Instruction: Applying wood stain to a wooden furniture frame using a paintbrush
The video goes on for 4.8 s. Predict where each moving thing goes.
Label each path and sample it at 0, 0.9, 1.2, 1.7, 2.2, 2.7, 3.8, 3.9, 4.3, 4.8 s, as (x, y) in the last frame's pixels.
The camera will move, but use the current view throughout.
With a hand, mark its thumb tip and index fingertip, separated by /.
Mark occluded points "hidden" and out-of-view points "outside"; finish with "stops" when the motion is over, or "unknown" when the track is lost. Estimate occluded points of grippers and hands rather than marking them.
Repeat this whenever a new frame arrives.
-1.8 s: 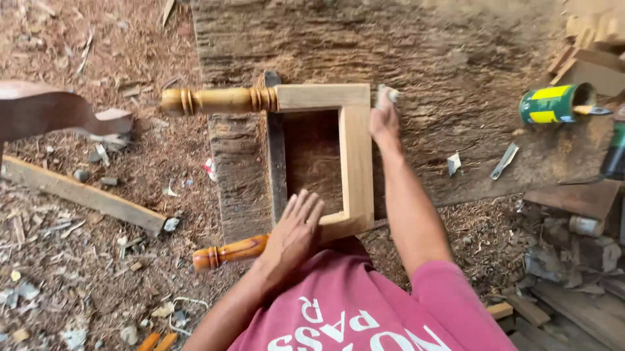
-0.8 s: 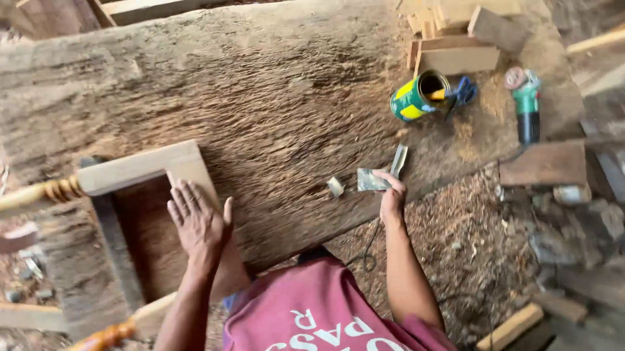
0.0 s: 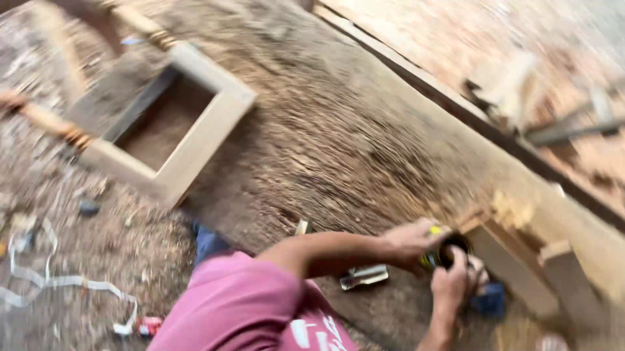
yellow-handled paintbrush: (469, 263) (341, 196) (323, 194) (326, 186) (347, 194) (334, 200) (357, 198) (367, 202) (345, 181) (240, 181)
green and yellow stain can: (444, 249) (331, 197) (320, 194) (317, 195) (319, 199) (315, 200) (311, 201) (311, 201) (303, 198) (303, 198)
left hand: (420, 276)/(451, 230) (328, 224)/(318, 181) (321, 223)/(304, 177) (317, 218)/(300, 178) (320, 225)/(303, 177) (318, 224)/(299, 177) (315, 229)/(297, 180) (314, 231)/(298, 179) (244, 174)/(227, 140) (181, 206)/(173, 164)
right hand: (446, 269)/(452, 247) (346, 210)/(332, 199) (331, 205)/(318, 199) (335, 208)/(319, 194) (353, 195)/(349, 204) (343, 201)/(337, 214) (363, 197)/(355, 202) (370, 203)/(363, 206) (374, 205)/(357, 198) (250, 216)/(254, 190)

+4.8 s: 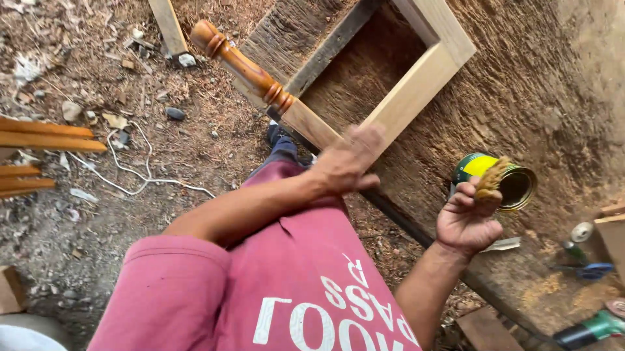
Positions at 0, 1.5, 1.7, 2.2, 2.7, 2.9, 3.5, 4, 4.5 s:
yellow-handled paintbrush: (488, 183) (303, 142) (337, 161) (383, 209) (362, 184) (353, 176) (314, 134) (294, 141) (341, 159)
left hand: (383, 180)/(387, 138) (162, 57)/(156, 58) (169, 59)/(161, 59) (180, 60)/(170, 60) (182, 63)/(175, 63) (179, 62)/(170, 61) (173, 60)/(167, 62) (175, 57)/(168, 58) (174, 54)/(166, 57)
right hand: (498, 223)/(499, 194) (300, 131)/(298, 127) (327, 146)/(325, 150) (377, 193)/(375, 198) (350, 170)/(349, 163) (340, 164)/(340, 157) (301, 120)/(294, 112) (281, 130)/(275, 126) (322, 146)/(326, 142)

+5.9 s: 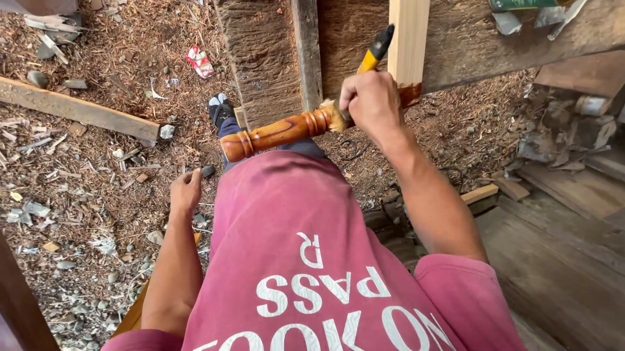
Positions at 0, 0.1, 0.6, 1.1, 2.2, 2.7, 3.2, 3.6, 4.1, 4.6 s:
wooden furniture frame with turned legs: (407, 44) (407, 44) (407, 44) (407, 44) (412, 27) (414, 34) (410, 53) (438, 62) (524, 17) outside
yellow-handled paintbrush: (363, 70) (369, 70) (382, 103) (467, 128) (431, 156) (393, 177) (418, 174) (450, 177) (555, 187) outside
left hand: (205, 170)/(204, 175) (199, 163)/(199, 167) (197, 166)/(191, 173) (202, 158)/(194, 163) (253, 164)/(224, 125) (255, 162)/(240, 128) (268, 159)/(248, 133) (291, 168)/(271, 149) (345, 106)/(326, 131) outside/(354, 25)
right hand: (351, 99)/(338, 112) (362, 92)/(346, 100) (371, 113)/(357, 120) (452, 121)/(448, 126) (423, 152)/(431, 146) (392, 172)/(396, 168) (415, 167)/(418, 164) (448, 198)/(442, 164) (554, 197)/(535, 166) outside

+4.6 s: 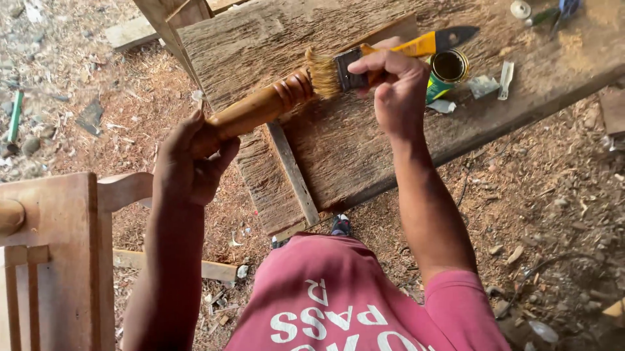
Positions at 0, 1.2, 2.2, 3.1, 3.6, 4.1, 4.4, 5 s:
wooden furniture frame with turned legs: (298, 88) (327, 46) (293, 66) (312, 48) (301, 62) (306, 46) (309, 45) (304, 38)
yellow-handled paintbrush: (386, 59) outside outside (381, 51) (371, 45) (386, 26) (443, 0) (319, 80)
left hand: (199, 114)/(204, 128) (175, 83)/(187, 93) (173, 85)/(188, 94) (169, 79)/(182, 93) (175, 83)/(186, 96) (165, 68)/(173, 87) (165, 67)/(169, 83) (151, 52)/(170, 66)
right hand: (385, 92)/(353, 70) (443, 9)/(421, 6) (342, 7)/(321, 19) (363, 61)/(345, 64) (362, 67)/(342, 66) (374, 23)/(360, 38) (431, 21)/(412, 11) (314, 82)/(301, 76)

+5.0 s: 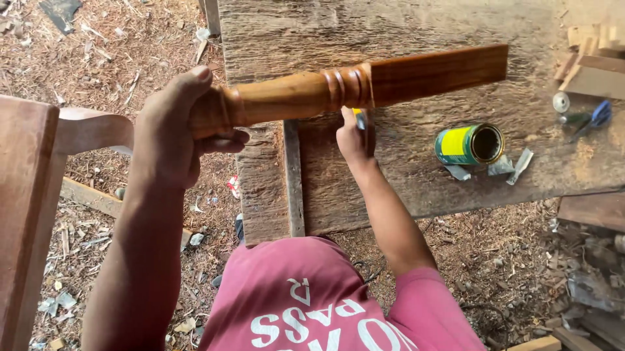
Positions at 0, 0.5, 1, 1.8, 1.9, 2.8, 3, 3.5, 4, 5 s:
wooden furniture frame with turned legs: (371, 84) (367, 85) (360, 83) (362, 77) (363, 78) (358, 65) (359, 69) (362, 72) (366, 89) (409, 150)
yellow-handled paintbrush: (359, 117) hidden hidden (334, 109) (343, 108) (348, 112) (385, 114) (357, 93) (323, 69) (443, 266)
left hand: (204, 76)/(218, 93) (205, 58)/(211, 117) (190, 64)/(211, 114) (194, 54)/(213, 101) (202, 56)/(214, 101) (194, 41)/(210, 89) (193, 45)/(205, 95) (200, 50)/(211, 96) (206, 72)/(224, 118) (254, 248)/(261, 256)
right hand: (353, 117)/(342, 106) (329, 82)/(323, 79) (314, 93)/(312, 72) (304, 112)/(301, 114) (328, 111)/(324, 116) (331, 115)/(332, 113) (359, 116)/(364, 107) (344, 101)/(338, 105) (316, 79)/(321, 74) (431, 265)/(425, 261)

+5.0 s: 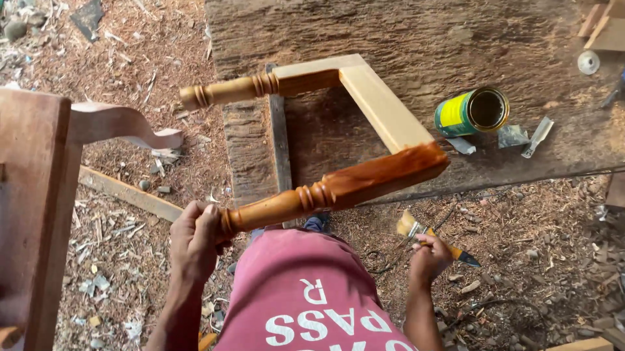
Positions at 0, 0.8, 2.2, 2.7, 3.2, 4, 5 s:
wooden furniture frame with turned legs: (383, 112) (356, 144) (366, 131) stops
yellow-handled paintbrush: (436, 242) (454, 271) (496, 93) (549, 80) (527, 117) (520, 91) (549, 90)
left hand: (212, 209)/(223, 219) (204, 208)/(213, 210) (495, 133)/(488, 84) (498, 133)/(484, 85) (500, 134)/(464, 87) (500, 135)/(468, 94) (498, 133)/(469, 92)
right hand: (425, 241)/(417, 236) (444, 266)/(440, 265) (503, 106)/(484, 105) (553, 79)/(552, 90) (530, 118)/(534, 128) (521, 96)/(514, 101) (553, 89)/(546, 97)

